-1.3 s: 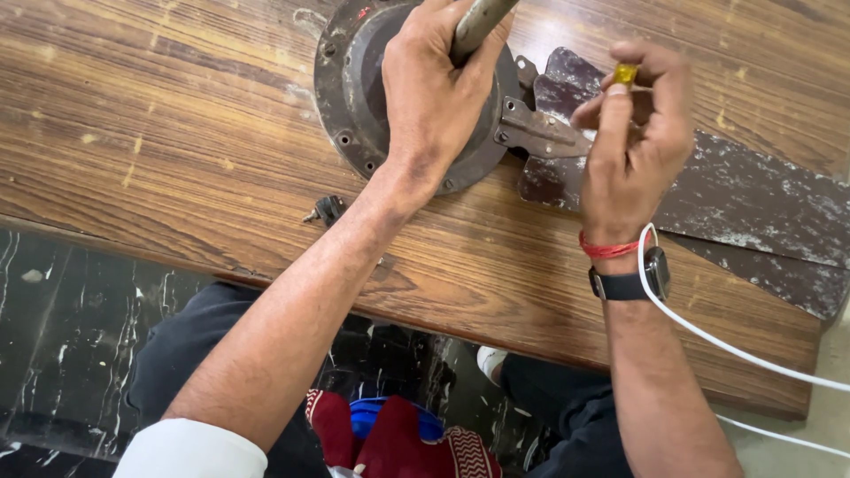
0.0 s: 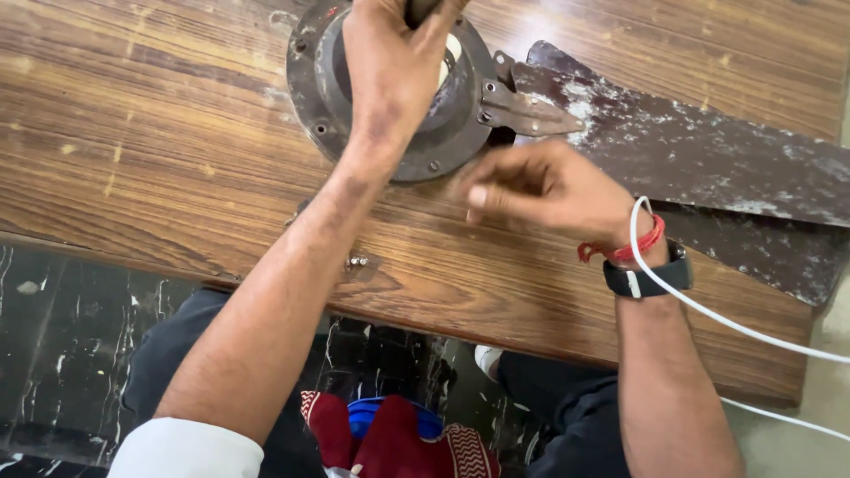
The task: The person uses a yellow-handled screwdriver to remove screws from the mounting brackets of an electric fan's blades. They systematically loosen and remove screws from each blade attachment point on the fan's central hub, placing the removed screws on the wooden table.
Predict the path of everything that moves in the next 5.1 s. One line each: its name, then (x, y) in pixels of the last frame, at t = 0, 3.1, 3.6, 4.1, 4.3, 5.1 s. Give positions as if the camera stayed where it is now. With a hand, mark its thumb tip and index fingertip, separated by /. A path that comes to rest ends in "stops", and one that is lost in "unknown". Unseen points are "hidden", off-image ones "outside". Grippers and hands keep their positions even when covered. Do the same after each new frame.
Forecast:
brown ceiling fan hub with rod and attached blades: (392, 77) hidden (399, 55) (392, 64) (392, 64) (392, 74)
yellow-handled screwdriver: hidden (442, 223) (582, 122) (578, 94) (565, 80) (527, 94)
right hand: (479, 201)/(463, 195) (406, 232)/(392, 218) (612, 96)/(621, 60) (604, 65)/(623, 43) (582, 54)/(607, 35) (534, 85)/(555, 60)

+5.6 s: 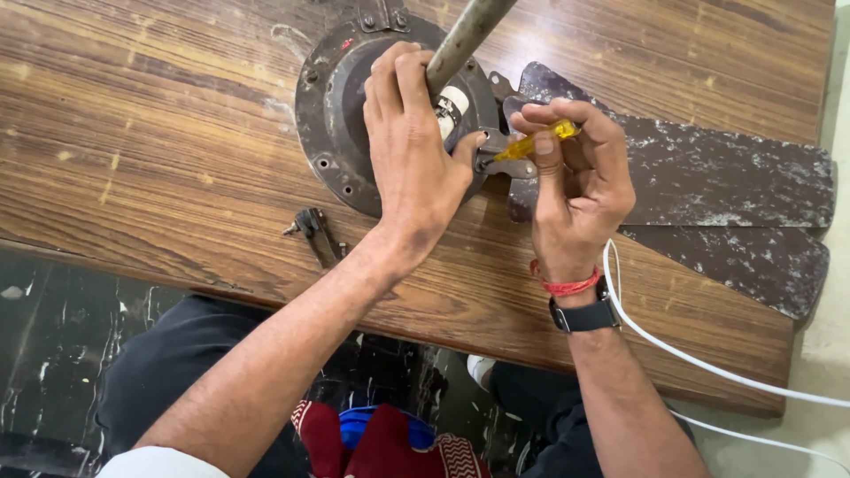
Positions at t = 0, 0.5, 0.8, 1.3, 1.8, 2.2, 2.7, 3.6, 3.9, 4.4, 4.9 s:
right hand: (538, 135)/(554, 114) (538, 138)/(550, 118) (533, 140)/(546, 119) (532, 140)/(547, 114) (528, 145)/(531, 117) (517, 146)/(543, 108) (531, 139)/(554, 117) (544, 141)/(562, 120) (543, 141)/(560, 123) stops

